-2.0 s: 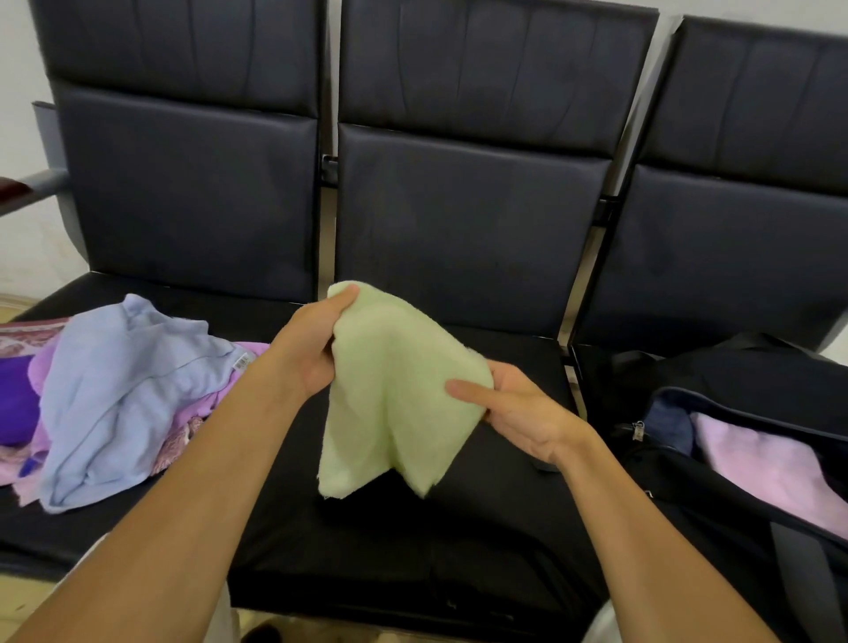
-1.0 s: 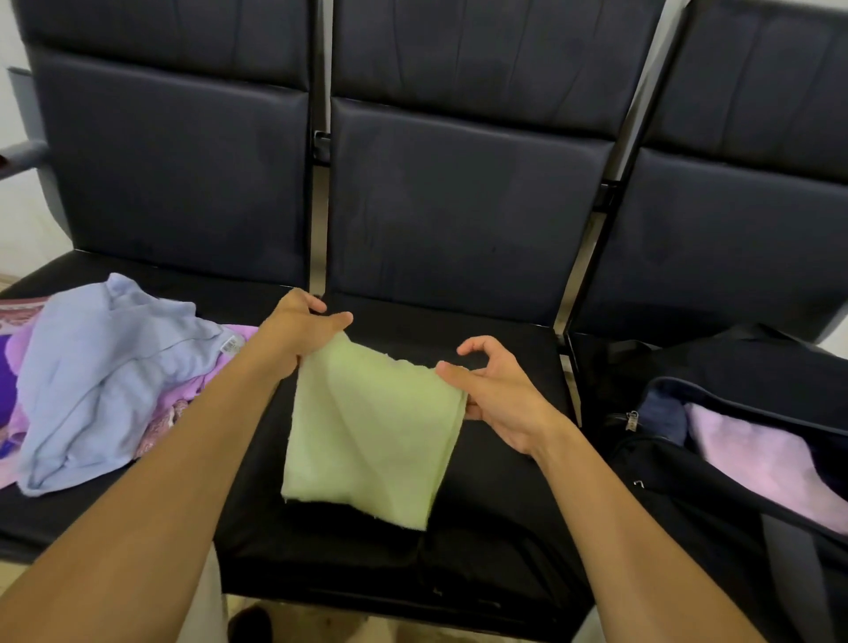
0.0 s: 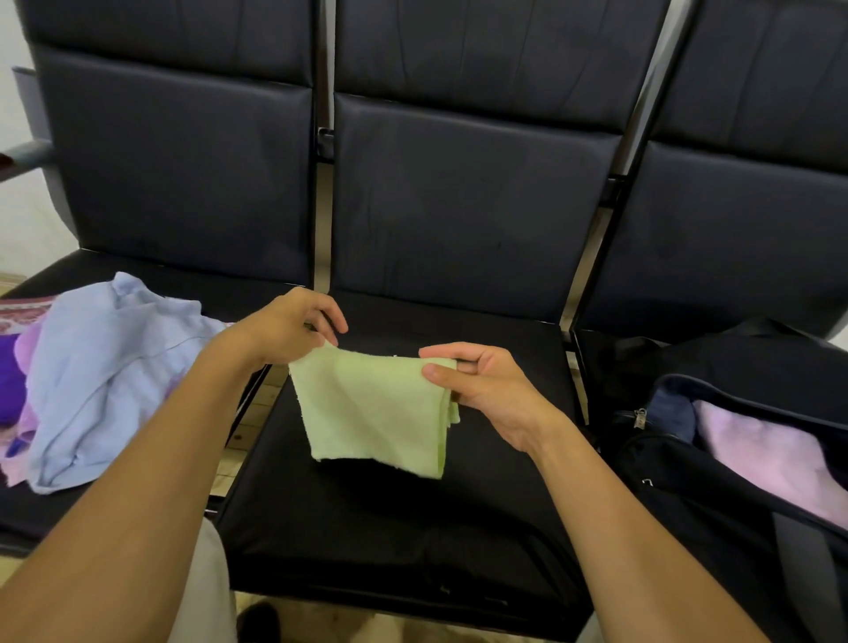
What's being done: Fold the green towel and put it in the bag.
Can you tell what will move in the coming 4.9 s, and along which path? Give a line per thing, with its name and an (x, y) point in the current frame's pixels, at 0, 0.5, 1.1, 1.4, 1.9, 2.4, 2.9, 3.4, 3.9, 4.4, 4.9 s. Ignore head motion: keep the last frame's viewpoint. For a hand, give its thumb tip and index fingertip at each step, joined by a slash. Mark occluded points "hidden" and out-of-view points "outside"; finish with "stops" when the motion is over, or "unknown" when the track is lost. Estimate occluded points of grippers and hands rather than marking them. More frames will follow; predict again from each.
green towel: (376, 407) (358, 428) (389, 407) (393, 390) (420, 380) (442, 380) (447, 373) (458, 356) (539, 371) (739, 395) (810, 446)
left hand: (316, 340)/(342, 336) (321, 349)/(332, 360) (357, 382)/(355, 368) (356, 356)/(355, 347) (369, 278)/(363, 330) (397, 326)/(408, 323) (392, 295)/(409, 303) (423, 361)/(436, 318) (493, 380)/(505, 319) (684, 400)/(692, 343) (768, 455)/(772, 408)
right hand: (425, 373)/(418, 353) (423, 392)/(421, 371) (435, 384)/(439, 356) (442, 361)/(441, 357) (487, 312)/(481, 319) (477, 329)/(473, 345) (505, 306)/(485, 306) (499, 332)/(496, 327) (582, 340)/(576, 328) (774, 370)/(759, 364) (838, 423)/(834, 422)

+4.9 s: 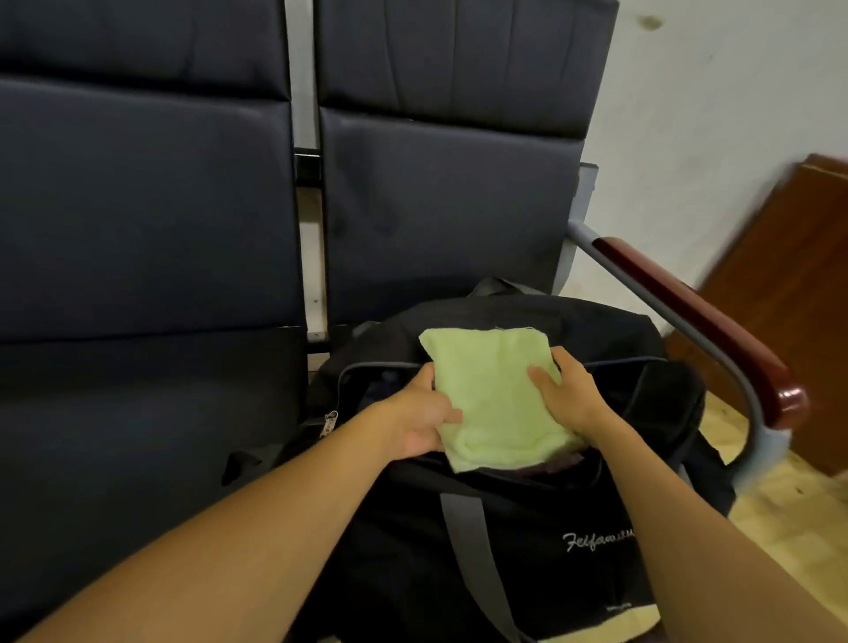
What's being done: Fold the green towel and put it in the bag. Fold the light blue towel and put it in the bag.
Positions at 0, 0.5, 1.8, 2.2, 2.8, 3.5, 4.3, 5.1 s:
green towel: (497, 398) (497, 414) (478, 419) stops
left hand: (462, 420)/(466, 367) (472, 428)/(445, 364) (310, 359)/(289, 379) outside outside outside outside outside
right hand: (531, 365)/(531, 364) (530, 383)/(547, 373) (360, 363)/(377, 359) outside outside outside outside outside

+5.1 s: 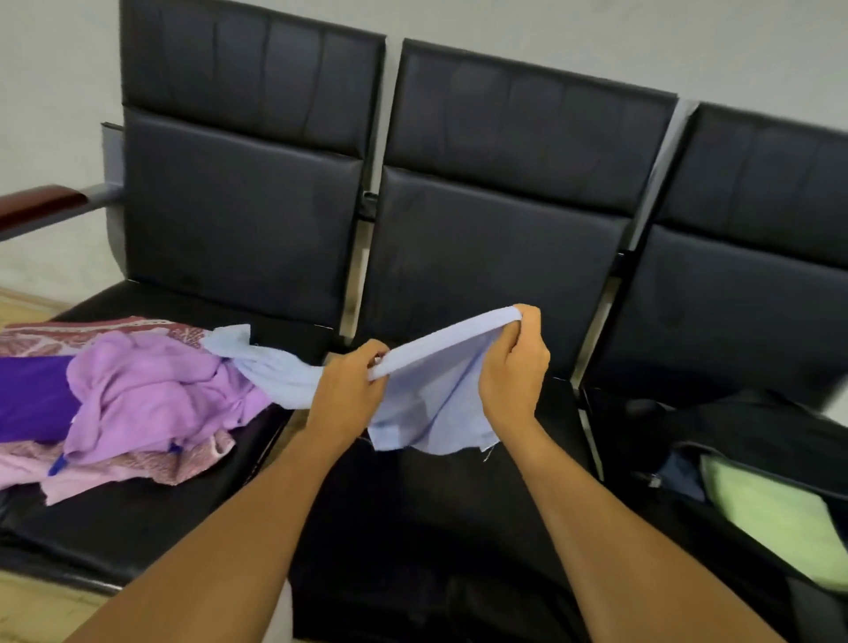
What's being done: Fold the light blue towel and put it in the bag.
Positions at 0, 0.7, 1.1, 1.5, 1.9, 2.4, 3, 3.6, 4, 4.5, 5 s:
light blue towel: (417, 384) (472, 460) (452, 468) (449, 476) (441, 471) (429, 467) (427, 473) (427, 470) (430, 459) (456, 421) (467, 405)
left hand: (383, 361)/(386, 360) (516, 400)/(504, 366) (460, 377)/(458, 368) (473, 414)/(479, 384) (447, 390)/(452, 385) (450, 381)/(448, 378) (449, 412)/(455, 395) (418, 398)/(424, 401) (404, 411)/(386, 411) (396, 317)/(408, 341) (395, 273)/(366, 284)
right hand: (514, 323)/(498, 323) (537, 330)/(526, 339) (456, 380)/(465, 376) (471, 393)/(462, 407) (457, 407)/(460, 424) (445, 405)/(459, 434) (452, 415)/(444, 426) (463, 445)/(477, 455) (540, 446)/(522, 450) (587, 359)/(579, 376) (619, 329)/(642, 343)

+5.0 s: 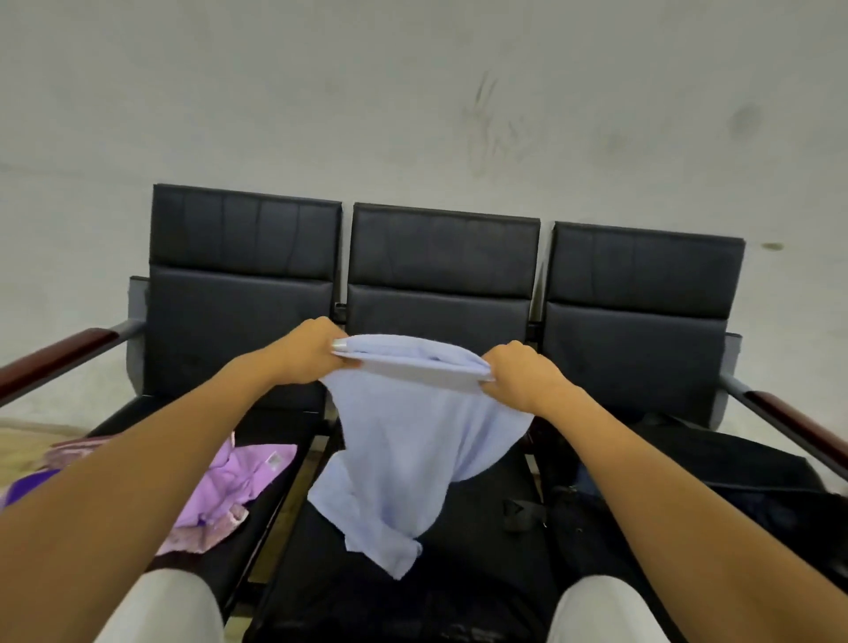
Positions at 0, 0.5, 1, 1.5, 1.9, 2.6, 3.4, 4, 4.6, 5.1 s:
light blue towel: (408, 437) (419, 423) (407, 477) (403, 483) (435, 342) (420, 433) (408, 538) (401, 539) (399, 545) (400, 535)
left hand: (356, 364)/(340, 372) (372, 301)/(345, 308) (372, 366)/(366, 369) (332, 401)/(329, 396) (345, 243)/(351, 243) (343, 423)/(336, 417) (365, 492)/(335, 500) (352, 466)/(341, 470) (357, 450)/(348, 456) (341, 442)/(346, 434)
right hand: (487, 379)/(500, 385) (506, 299)/(518, 305) (484, 391)/(503, 393) (487, 403)/(487, 398) (523, 256)/(518, 255) (465, 433)/(487, 422) (448, 524)/(463, 511) (456, 485)/(465, 479) (453, 465)/(462, 466) (470, 454)/(472, 452)

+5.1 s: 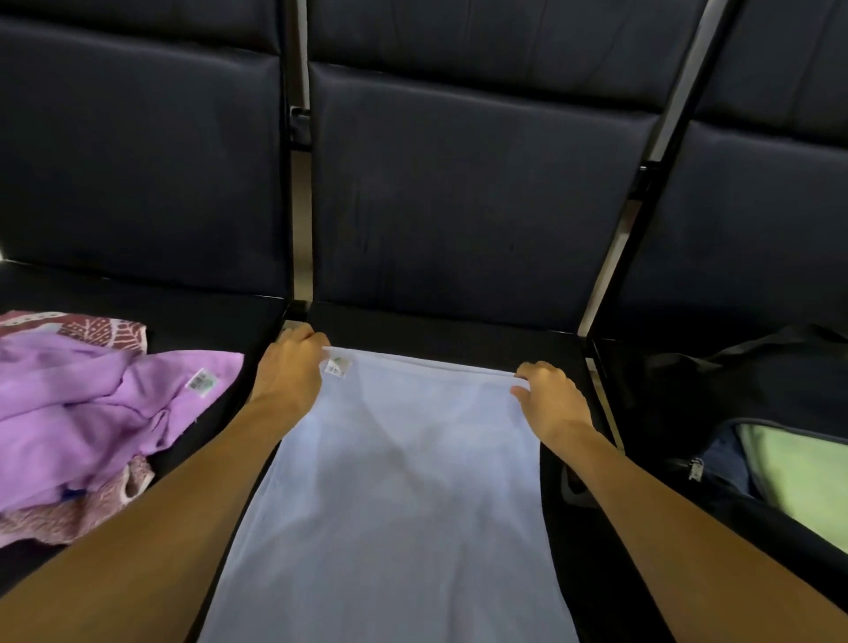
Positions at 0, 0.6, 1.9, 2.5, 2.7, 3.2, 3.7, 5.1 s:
light blue towel: (404, 501) (406, 485) (433, 497) (436, 439) (438, 434) (435, 434) (428, 484) (430, 511)
left hand: (311, 358)/(320, 343) (330, 360)/(322, 356) (173, 308)/(184, 268) (194, 291)/(214, 270) (190, 283)/(207, 265) (173, 250)/(173, 237) (253, 240)/(267, 223) (437, 396)/(444, 366)
right hand: (516, 383)/(519, 378) (516, 386)/(522, 380) (675, 382)/(702, 387) (682, 354)/(701, 357) (692, 362)/(699, 361) (692, 306)/(682, 358) (616, 251)/(604, 311) (444, 382)/(435, 370)

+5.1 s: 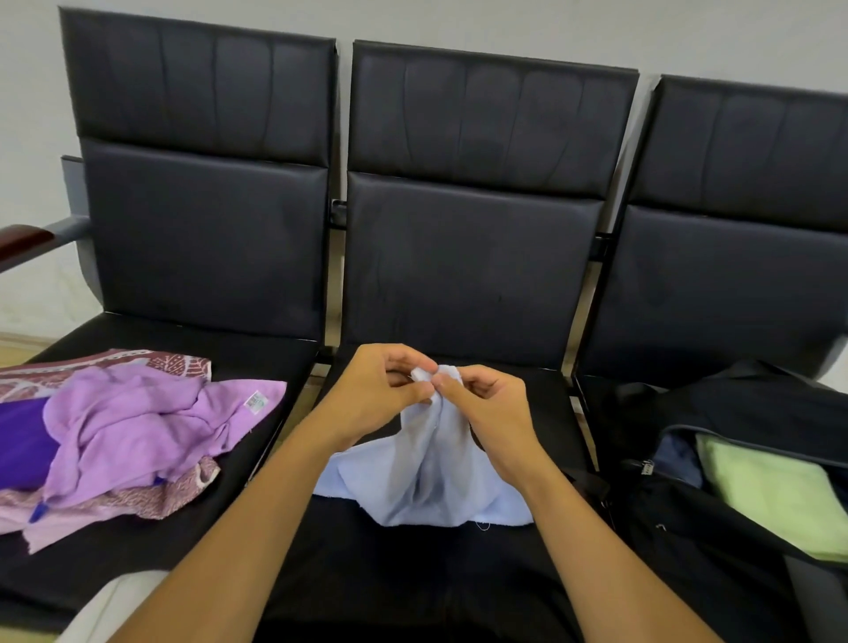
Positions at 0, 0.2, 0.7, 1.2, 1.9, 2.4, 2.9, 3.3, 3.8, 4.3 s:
light blue towel: (429, 464) (427, 464) (428, 463) (429, 464) (430, 454) (412, 401) (423, 418) (394, 434) (450, 430) (437, 438)
left hand: (434, 386)/(439, 366) (427, 386)/(440, 369) (432, 375)/(437, 361) (436, 379)/(437, 368) (419, 410)/(414, 399) (383, 305)/(372, 307) (384, 290)/(383, 291) (332, 288)/(331, 286) (420, 376)/(401, 361) (394, 389)/(385, 398)
right hand: (439, 377)/(433, 370) (440, 377)/(431, 367) (447, 379)/(438, 360) (447, 379)/(439, 365) (452, 382)/(449, 397) (484, 345)/(472, 340) (502, 342)/(475, 352) (434, 415)/(419, 394) (482, 369)/(474, 361) (467, 373)/(483, 354)

